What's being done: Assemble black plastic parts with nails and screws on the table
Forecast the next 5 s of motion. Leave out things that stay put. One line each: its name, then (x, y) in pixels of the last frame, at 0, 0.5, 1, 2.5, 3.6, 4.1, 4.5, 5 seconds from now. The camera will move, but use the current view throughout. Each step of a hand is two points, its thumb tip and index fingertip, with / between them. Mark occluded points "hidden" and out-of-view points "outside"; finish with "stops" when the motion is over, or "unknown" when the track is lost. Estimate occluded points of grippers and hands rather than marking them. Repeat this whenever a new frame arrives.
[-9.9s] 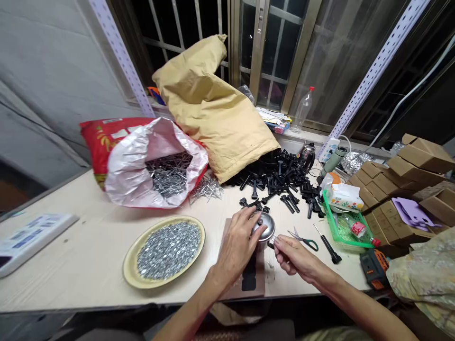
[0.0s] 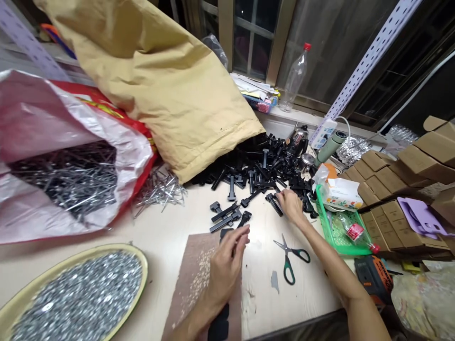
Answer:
bunch of black plastic parts: (229, 218) (231, 212) (237, 214) (166, 266) outside (55, 292) (124, 265) (127, 267)
long silver nail: hidden hidden hidden hidden hidden (181, 195) (108, 221) (67, 274)
left hand: (245, 237)/(251, 228) (239, 229)/(237, 231) (243, 228)/(245, 226) (159, 275)/(162, 263) outside (62, 313)/(69, 292) (114, 290)/(104, 293) (119, 293)/(117, 292)
right hand: (280, 193)/(281, 194) (284, 209)/(281, 205) (248, 231)/(252, 217) (184, 267)/(184, 251) (156, 222)/(156, 226) (192, 199)/(186, 203) (57, 260)/(115, 233) (25, 300)/(70, 261)

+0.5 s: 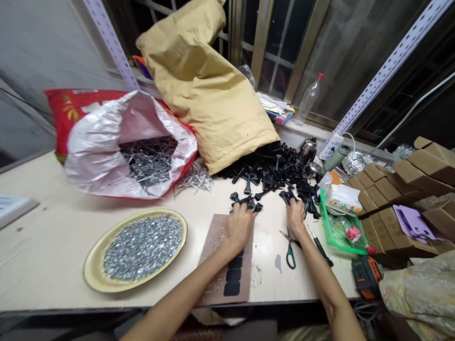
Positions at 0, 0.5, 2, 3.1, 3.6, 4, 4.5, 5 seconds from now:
bunch of black plastic parts: (246, 203) (253, 203) (202, 229) (87, 264) (138, 230) (171, 226) (174, 227) (142, 231)
long silver nail: hidden hidden hidden hidden (211, 184) (189, 182) (165, 208) hidden
left hand: (253, 214)/(251, 218) (259, 209)/(259, 210) (204, 228)/(204, 222) (109, 264)/(118, 255) (155, 234)/(152, 227) (170, 237)/(165, 237) (175, 238)/(173, 238) (150, 225)/(151, 215)
right hand: (289, 207)/(288, 204) (261, 214)/(264, 206) (220, 225)/(219, 217) (197, 198)/(194, 202) (218, 188)/(213, 190) (168, 196)/(187, 192) (151, 214)/(163, 204) (212, 177)/(213, 185)

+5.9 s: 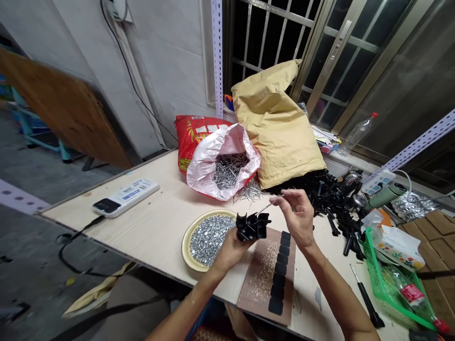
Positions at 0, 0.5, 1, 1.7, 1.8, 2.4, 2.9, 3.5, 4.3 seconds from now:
bunch of black plastic parts: (252, 226) (247, 220) (239, 223) (237, 211) (237, 211) (228, 211) (244, 216) (244, 213) (229, 211)
long silver nail: hidden hidden hidden hidden hidden hidden (268, 195) (249, 201) hidden
left hand: (262, 236)/(261, 231) (255, 231)/(252, 230) (245, 230)/(241, 232) (252, 222)/(246, 222) (253, 222)/(247, 221) (245, 217)/(240, 215) (253, 226)/(250, 225) (254, 224)/(250, 223) (241, 220)/(237, 220)
right hand: (278, 198)/(281, 194) (265, 199)/(262, 197) (260, 188)/(256, 189) (257, 189)/(262, 184) (251, 194)/(253, 192) (255, 200)/(253, 203) (276, 183)/(274, 176) (255, 198)/(250, 195) (259, 188)/(256, 188)

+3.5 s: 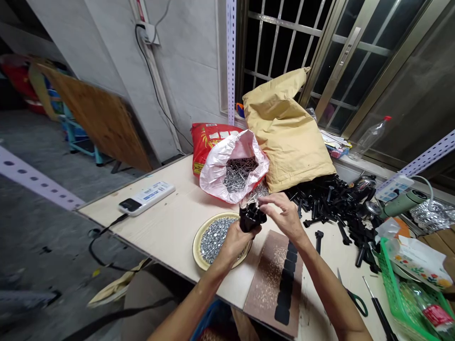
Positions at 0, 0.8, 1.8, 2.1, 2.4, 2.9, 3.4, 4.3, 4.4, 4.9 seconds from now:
bunch of black plastic parts: (251, 217) (237, 214) (255, 223) (250, 212) (264, 216) (261, 212) (260, 212) (265, 215) (263, 216) (268, 215)
left hand: (261, 228)/(257, 227) (248, 223)/(244, 224) (255, 228)/(256, 228) (254, 222)/(250, 224) (277, 230)/(268, 223) (265, 213)/(258, 209) (258, 212)/(258, 210) (271, 218)/(268, 215) (269, 215)/(269, 216) (270, 210)/(272, 210)
right hand: (263, 202)/(257, 199) (266, 193)/(263, 192) (258, 215)/(243, 207) (274, 209)/(269, 198) (263, 226)/(254, 219) (264, 220)/(257, 213) (262, 219)/(259, 211) (266, 220)/(262, 214) (265, 220)/(261, 216) (260, 220)/(263, 209)

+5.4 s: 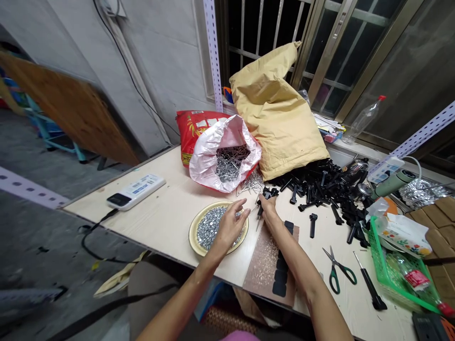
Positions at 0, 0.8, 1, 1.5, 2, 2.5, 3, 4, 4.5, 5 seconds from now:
black plastic parts fitted with nails: hidden hidden hidden hidden (259, 225) (264, 225) (269, 227) (276, 234) stops
left hand: (249, 208)/(248, 201) (228, 233)/(231, 238) (231, 231)/(234, 235) (230, 220)/(231, 225) (231, 215)/(229, 217) (233, 214)/(232, 215) (241, 218)/(238, 216) (252, 228)/(247, 230) stops
right hand: (260, 193)/(267, 187) (249, 216)/(247, 220) (254, 206)/(249, 210) (255, 198)/(247, 194) (243, 222)/(231, 215) (248, 222)/(235, 216) (249, 224)/(243, 220) (254, 230)/(254, 231) stops

